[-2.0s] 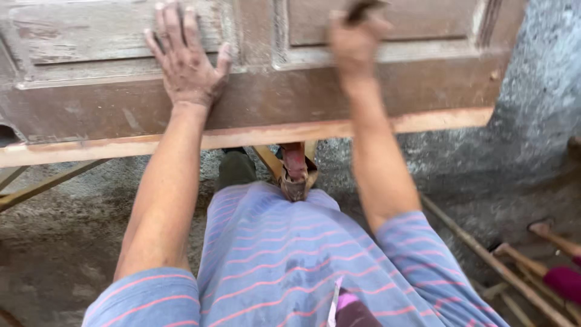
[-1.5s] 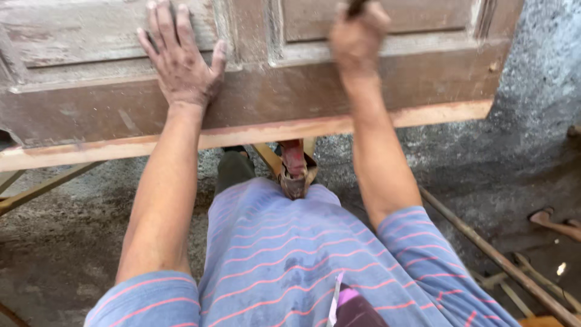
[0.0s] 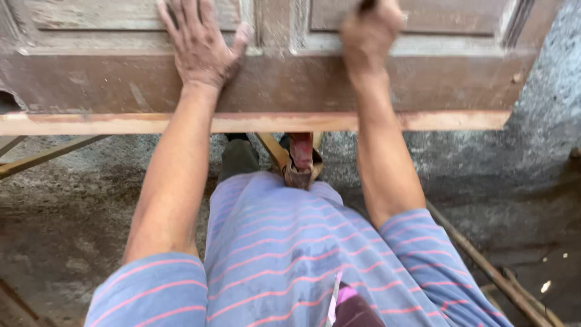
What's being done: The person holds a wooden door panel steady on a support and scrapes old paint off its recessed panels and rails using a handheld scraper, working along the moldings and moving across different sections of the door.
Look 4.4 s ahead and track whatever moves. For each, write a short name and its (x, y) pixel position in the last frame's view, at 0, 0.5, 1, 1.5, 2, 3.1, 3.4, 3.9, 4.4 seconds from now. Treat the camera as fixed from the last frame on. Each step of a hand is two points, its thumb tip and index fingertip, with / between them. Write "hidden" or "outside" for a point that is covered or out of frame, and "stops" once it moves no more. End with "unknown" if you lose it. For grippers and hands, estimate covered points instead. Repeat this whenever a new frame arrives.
wooden-handled paint scraper: (367, 6) (358, 6) (329, 12) (403, 29) (406, 29) (424, 181) (420, 155) (400, 116) (370, 113)
left hand: (246, 24)/outside (236, 22)/outside (234, 25)/outside (230, 27)/outside (230, 27)/outside (258, 81)/(254, 75) (240, 106)/(239, 114) (321, 128)/(312, 105) (381, 130)/(382, 108)
right hand: outside/(384, 10) (393, 7)/(392, 7) (357, 13)/(359, 20) (413, 27)/(410, 26) (390, 30)/(388, 38) (401, 157)/(408, 159) (388, 140)/(394, 141) (366, 112)/(374, 109) (369, 118)/(372, 113)

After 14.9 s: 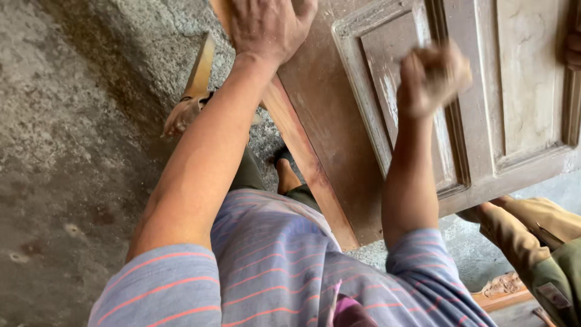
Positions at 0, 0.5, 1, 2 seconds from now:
wooden-handled paint scraper: (436, 71) (440, 203) (388, 202) (286, 135)
right hand: (416, 57)/(418, 72) (439, 186)/(436, 194) (376, 177)/(383, 184) (328, 152)/(337, 149)

